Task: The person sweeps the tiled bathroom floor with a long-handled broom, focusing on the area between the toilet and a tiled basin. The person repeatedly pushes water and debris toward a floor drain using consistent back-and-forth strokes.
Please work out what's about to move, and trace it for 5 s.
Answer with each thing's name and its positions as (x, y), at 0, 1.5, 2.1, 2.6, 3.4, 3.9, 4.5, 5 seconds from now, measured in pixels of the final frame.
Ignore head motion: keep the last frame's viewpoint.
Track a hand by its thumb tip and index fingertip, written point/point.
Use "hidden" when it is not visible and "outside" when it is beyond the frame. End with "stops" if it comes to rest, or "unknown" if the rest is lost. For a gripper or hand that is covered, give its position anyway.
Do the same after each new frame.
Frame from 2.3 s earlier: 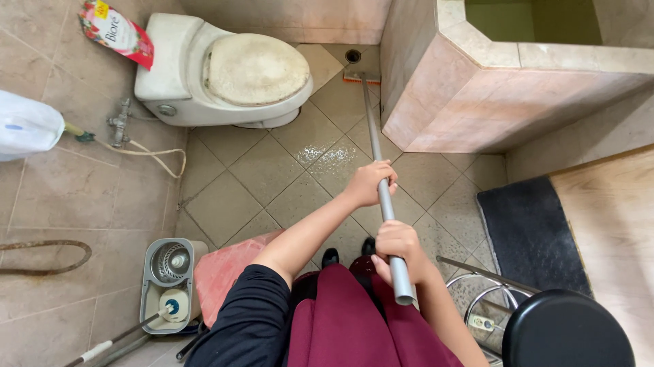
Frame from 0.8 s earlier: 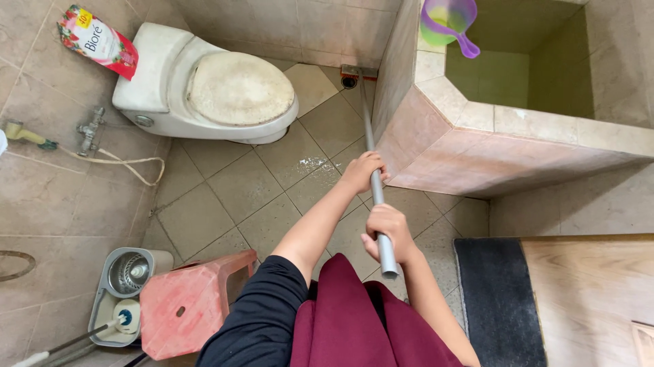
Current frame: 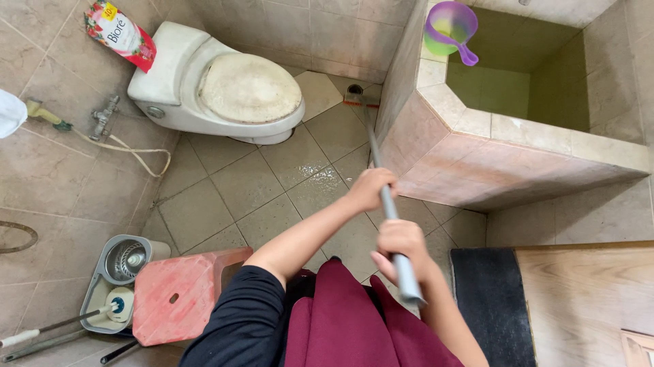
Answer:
long gray-handled broom with orange bristles: (378, 161) (366, 169) (350, 165) (370, 165) (377, 158) (369, 157) (375, 147) (363, 147)
left hand: (397, 190)/(388, 192) (386, 207)/(381, 210) (366, 195)/(359, 196) (388, 200)/(379, 201) (394, 195)/(387, 196) (382, 189)/(375, 190) (388, 179)/(382, 179) (368, 181)/(364, 180)
right hand: (369, 254)/(390, 264) (373, 295)/(389, 297) (345, 264)/(363, 268) (361, 268)/(382, 275) (369, 259)/(391, 268) (353, 249)/(370, 252) (359, 234)/(376, 237) (342, 235)/(358, 236)

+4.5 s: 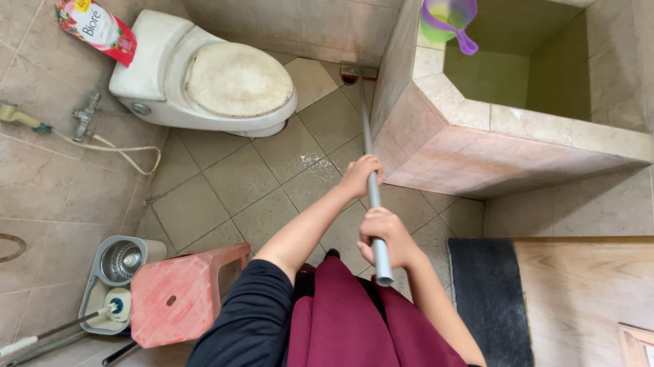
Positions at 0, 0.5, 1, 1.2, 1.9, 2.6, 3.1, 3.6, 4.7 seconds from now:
long gray-handled broom with orange bristles: (369, 149) (356, 148) (309, 152) (299, 155) (329, 171) (354, 177) (358, 177) (364, 176) (356, 140)
left hand: (383, 179)/(376, 179) (362, 181)/(358, 180) (327, 182)/(322, 180) (315, 180)/(315, 179) (362, 199)/(355, 198) (378, 204)/(371, 204) (382, 207)/(374, 204) (393, 210)/(381, 208) (365, 177)/(367, 165)
right hand: (353, 246)/(371, 248) (336, 245)/(352, 246) (299, 255)/(314, 250) (294, 256)/(308, 250) (324, 287)/(351, 288) (338, 288)/(360, 293) (343, 293)/(366, 298) (360, 293)/(377, 299) (338, 195)/(354, 206)

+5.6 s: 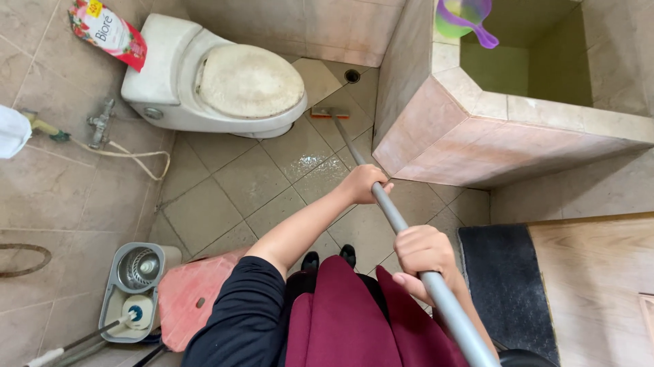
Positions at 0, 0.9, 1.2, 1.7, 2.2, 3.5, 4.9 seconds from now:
long gray-handled broom with orange bristles: (360, 161) (343, 162) (363, 177) (371, 171) (380, 138) (377, 123) (391, 144)
left hand: (388, 187)/(376, 190) (354, 194)/(357, 183) (386, 210)/(377, 205) (388, 204)/(380, 199) (386, 173)/(383, 170) (382, 160)/(380, 157) (391, 178)/(397, 173)
right hand: (392, 275)/(421, 282) (338, 254)/(361, 265) (354, 285)/(382, 303) (365, 266)/(388, 285) (374, 213)/(394, 227) (371, 196)/(388, 207) (396, 224)/(417, 237)

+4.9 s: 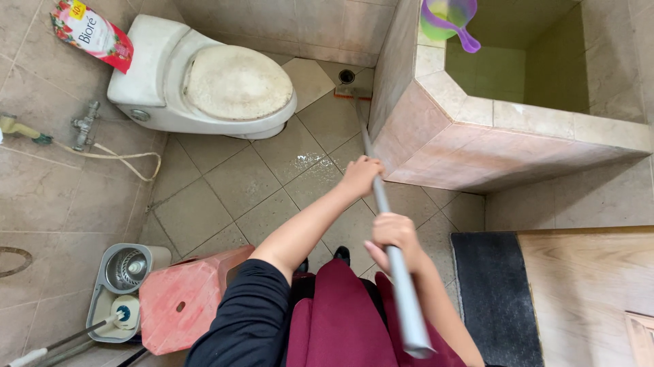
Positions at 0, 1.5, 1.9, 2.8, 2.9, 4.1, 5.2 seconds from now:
long gray-handled broom with orange bristles: (370, 152) (368, 117) (371, 102) (321, 130) (309, 135) (333, 179) (334, 177)
left hand: (375, 183)/(381, 178) (374, 151)/(370, 151) (375, 131)/(374, 136) (335, 156)/(333, 155) (322, 158)/(324, 159) (356, 201)/(350, 200) (351, 197)/(346, 195)
right hand: (363, 241)/(386, 254) (357, 186)/(377, 197) (366, 163)/(385, 178) (307, 207)/(328, 216) (300, 215)/(320, 223) (305, 279)/(331, 294) (330, 280)/(353, 294)

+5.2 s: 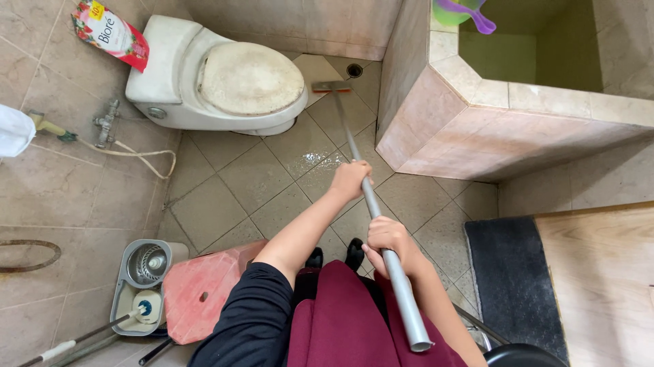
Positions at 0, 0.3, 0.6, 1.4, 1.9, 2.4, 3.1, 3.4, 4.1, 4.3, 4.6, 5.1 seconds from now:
long gray-handled broom with orange bristles: (356, 155) (378, 153) (384, 143) (391, 112) (390, 106) (391, 120) (369, 137) (388, 147) (376, 154) (371, 164) (359, 163) (333, 159)
left hand: (369, 180)/(364, 179) (387, 180)/(382, 178) (391, 175)/(387, 172) (389, 148)/(391, 147) (389, 146)/(389, 141) (396, 162)/(398, 154) (370, 169)/(374, 167) (396, 179)/(400, 177) (379, 190)/(384, 180) (391, 199)/(381, 198) (378, 194)/(370, 199) (364, 190)/(359, 196)
right hand: (363, 242)/(384, 256) (374, 237)/(397, 251) (384, 224)/(406, 237) (393, 179)/(410, 189) (389, 171)/(407, 180) (401, 191)/(422, 206) (356, 217)/(375, 226) (400, 238)/(424, 257) (368, 233)/(386, 242) (356, 251)/(374, 252) (341, 290)/(357, 289) (335, 309)/(355, 314)

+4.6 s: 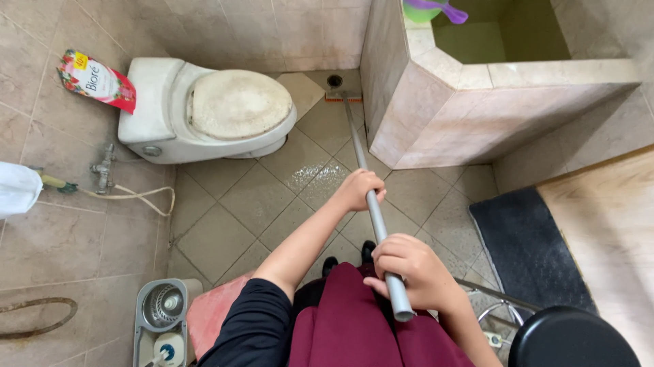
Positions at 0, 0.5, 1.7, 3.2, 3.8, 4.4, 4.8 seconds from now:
long gray-handled broom with orange bristles: (362, 163) (338, 163) (336, 153) (387, 151) (347, 160) (403, 151) (372, 145)
left hand: (383, 192)/(375, 198) (369, 190)/(365, 196) (354, 180)/(351, 171) (394, 175)/(388, 176) (355, 183)/(355, 179) (435, 168)/(421, 179) (387, 170)/(381, 166)
right hand: (370, 282)/(385, 278) (370, 298)/(390, 299) (361, 240)/(377, 241) (415, 247)/(434, 248) (391, 248)/(406, 247) (510, 259)/(528, 256) (410, 231)/(428, 230)

